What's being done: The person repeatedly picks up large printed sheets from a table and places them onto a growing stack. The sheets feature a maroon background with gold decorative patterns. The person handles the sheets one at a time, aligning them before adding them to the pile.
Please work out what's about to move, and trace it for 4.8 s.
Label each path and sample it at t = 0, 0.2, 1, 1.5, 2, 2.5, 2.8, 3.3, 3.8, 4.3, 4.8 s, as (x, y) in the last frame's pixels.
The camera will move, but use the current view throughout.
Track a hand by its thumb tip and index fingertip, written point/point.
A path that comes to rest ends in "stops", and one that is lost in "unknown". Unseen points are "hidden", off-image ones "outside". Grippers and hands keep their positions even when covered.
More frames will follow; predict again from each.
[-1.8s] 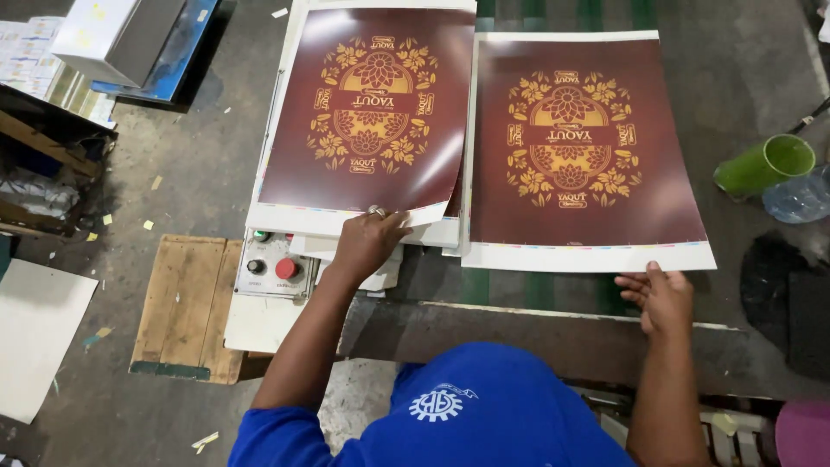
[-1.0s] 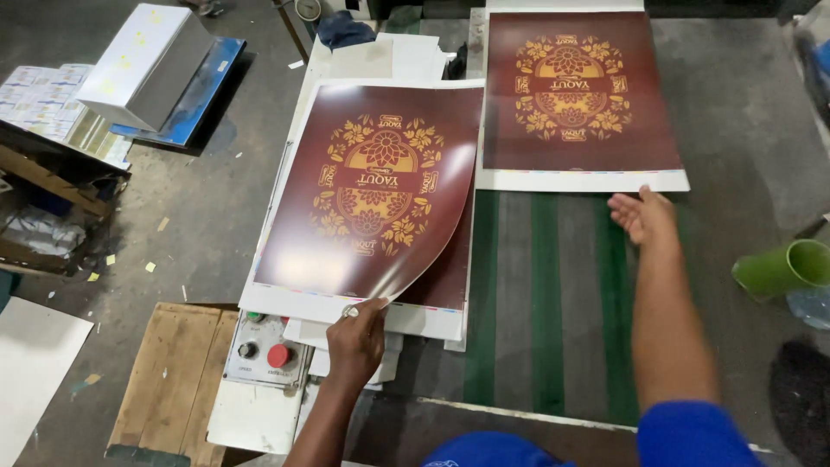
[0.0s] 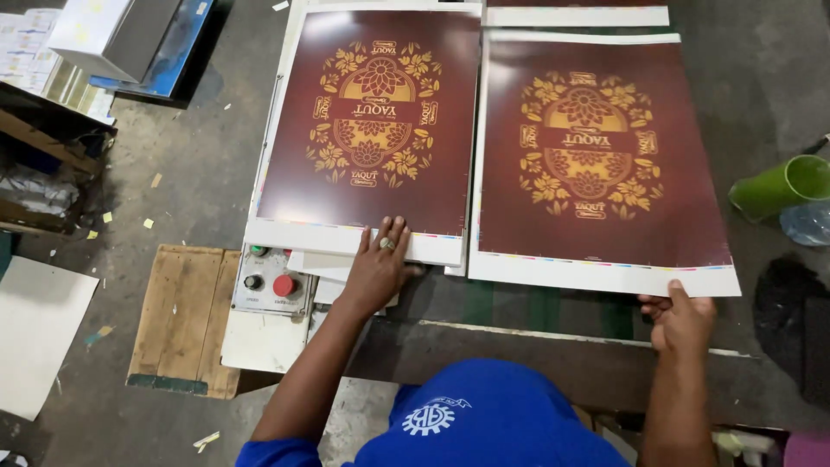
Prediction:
maroon and gold printed sheet: (587, 144) (591, 149) (585, 62) (585, 62) (585, 62) hidden hidden hidden hidden hidden hidden
maroon and gold printed sheet: (372, 114) (372, 114) (404, 126) (514, 166) (584, 206) (584, 156) (584, 94) (593, 71) (593, 71) (593, 71) hidden
maroon and gold printed sheet: hidden hidden (304, 165) (304, 165) (369, 158) (404, 167) (412, 177) (530, 337) (641, 345) (658, 382) (643, 307)
maroon and gold printed sheet: hidden hidden hidden hidden hidden hidden hidden (315, 146) (315, 146) (382, 149) (379, 166)
left hand: (422, 279)/(402, 226) (408, 262)/(400, 232) (457, 270)/(459, 252) (435, 263)/(426, 233) (392, 256)/(386, 242) (387, 253)/(388, 254) (402, 259)/(403, 258) (529, 343)/(527, 324) (417, 281)/(403, 236) (385, 240)/(384, 240) (390, 262)/(392, 252)
right hand: (674, 279)/(672, 271) (673, 276)/(670, 269) (539, 255)/(533, 236) (619, 291)/(626, 278) (685, 341)/(692, 329) (656, 275)/(664, 265) (655, 198)/(648, 196) (526, 315)/(512, 312) (672, 351)/(674, 338) (662, 348)/(663, 338) (629, 280)/(635, 266)

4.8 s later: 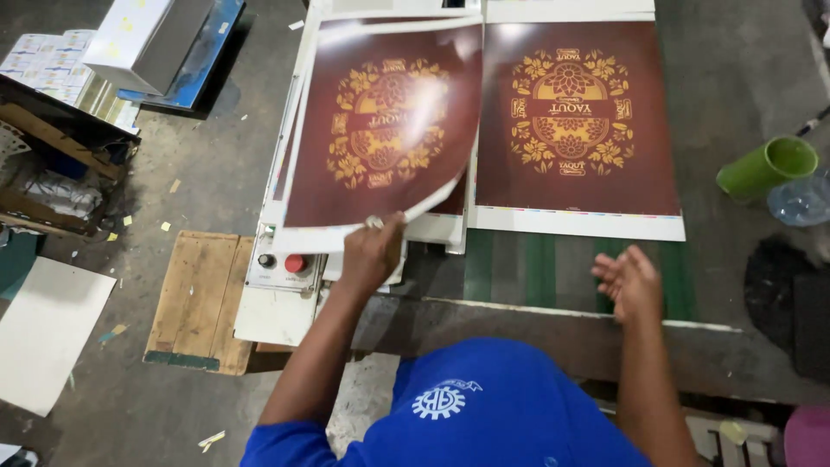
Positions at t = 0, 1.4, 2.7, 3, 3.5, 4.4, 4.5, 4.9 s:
maroon and gold printed sheet: (388, 123) (592, 210) (585, 81) stops
maroon and gold printed sheet: hidden (384, 114) (481, 189) (565, 193) (582, 211) (572, 145) (572, 127) (556, 78)
maroon and gold printed sheet: hidden hidden (411, 146) (411, 146) (385, 126) (396, 88) (397, 77) (391, 54)
left hand: (397, 227)/(399, 217) (385, 211)/(391, 205) (498, 298)/(502, 288) (442, 268)/(423, 218) (411, 228)/(412, 218) (409, 240)/(408, 234) (410, 239)/(409, 232) (411, 236)/(412, 221)
right hand: (623, 257)/(629, 246) (679, 354)/(688, 345) (578, 305)/(576, 298) (652, 331)/(655, 322) (677, 352)/(686, 341) (656, 265)/(660, 259) (653, 241)/(657, 236) (639, 180)/(631, 182)

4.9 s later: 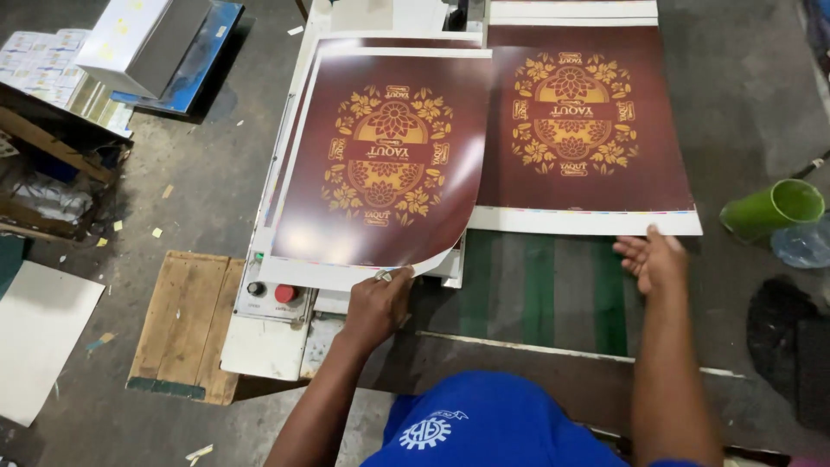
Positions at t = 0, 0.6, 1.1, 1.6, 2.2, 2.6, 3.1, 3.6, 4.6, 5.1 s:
maroon and gold printed sheet: (386, 154) (442, 226) (558, 258) (574, 245) (558, 58) (558, 58) (558, 58) (558, 58) (558, 58) hidden
maroon and gold printed sheet: hidden (308, 279) (308, 279) (308, 279) (327, 240) (322, 218) (319, 278) (485, 240) (579, 138) (588, 83)
maroon and gold printed sheet: hidden hidden hidden hidden hidden hidden (44, 307) (44, 307) (368, 284) (482, 433)
left hand: (406, 284)/(409, 269) (478, 330)/(479, 309) (434, 310)/(409, 249) (405, 277)/(389, 246) (374, 241)/(367, 245) (339, 218)/(337, 212) (455, 368)/(446, 353) (396, 288)/(374, 237) (384, 294)/(385, 287) (515, 373)/(512, 353)
right hand: (652, 226)/(643, 225) (553, 317)/(550, 309) (670, 380)/(675, 364) (667, 365)/(670, 353) (639, 270)/(642, 259) (579, 333)/(576, 312) (482, 327)/(472, 320) (608, 387)/(620, 373) (635, 243)/(627, 238) (536, 337)/(523, 336)

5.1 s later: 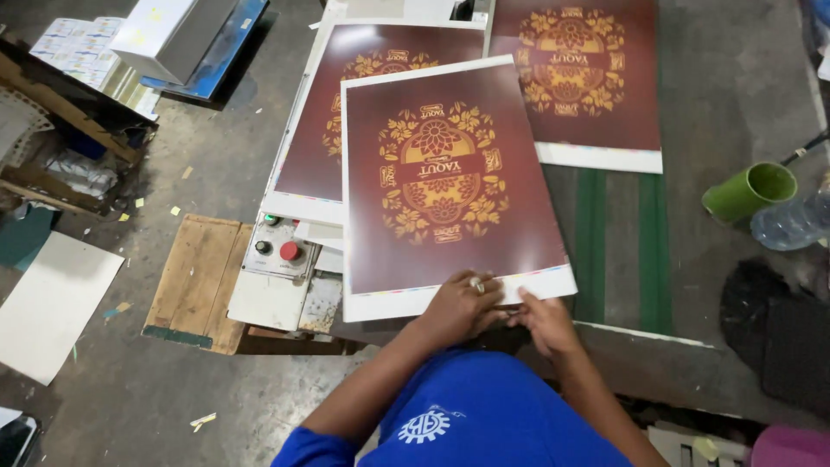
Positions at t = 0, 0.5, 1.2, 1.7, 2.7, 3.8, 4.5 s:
maroon and gold printed sheet: (441, 171) (528, 183) (546, 128) (626, 59) stops
maroon and gold printed sheet: (328, 119) (328, 119) (385, 87) (483, 127) (589, 208) (563, 58) (563, 58)
maroon and gold printed sheet: hidden hidden hidden (413, 91) (413, 91) (445, 149) (534, 196)
left hand: (497, 309)/(494, 291) (418, 235)/(409, 187) (401, 202)/(403, 199) (487, 270)/(487, 256) (411, 233)/(408, 201) (460, 285)/(462, 269) (398, 243)/(390, 197)
right hand: (520, 292)/(508, 295) (653, 336)/(659, 326) (633, 281)/(635, 275) (593, 269)/(588, 259) (689, 354)/(695, 345) (605, 281)/(604, 269) (643, 334)/(648, 322)

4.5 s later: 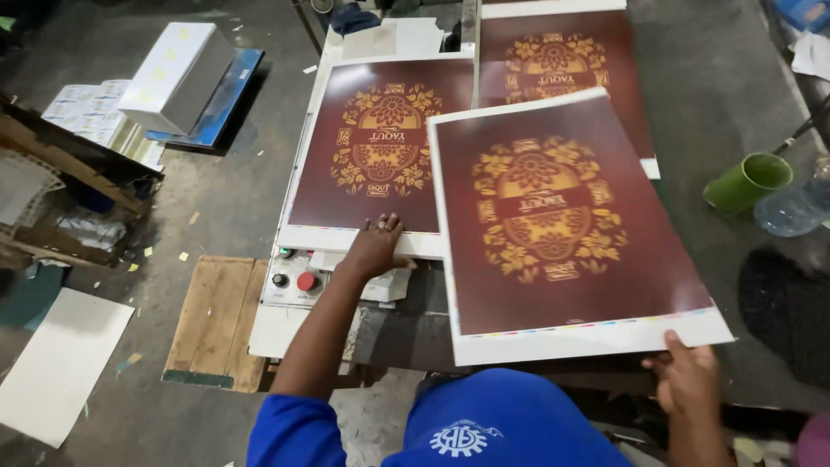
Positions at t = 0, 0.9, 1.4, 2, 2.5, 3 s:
maroon and gold printed sheet: (546, 208) (556, 205) (578, 90) stops
maroon and gold printed sheet: (384, 140) (372, 138) (410, 139) (485, 189) (587, 217) (590, 218)
maroon and gold printed sheet: hidden hidden hidden (355, 161) (355, 161) (408, 145)
left hand: (413, 265)/(401, 221) (400, 258)/(394, 260) (364, 226)/(369, 219) (505, 315)/(507, 299) (414, 271)/(413, 244) (402, 239)/(408, 236)
right hand: (668, 333)/(671, 321) (660, 336)/(668, 326) (638, 310)/(633, 303) (556, 304)/(551, 300) (699, 359)/(706, 349) (677, 363)/(683, 356)

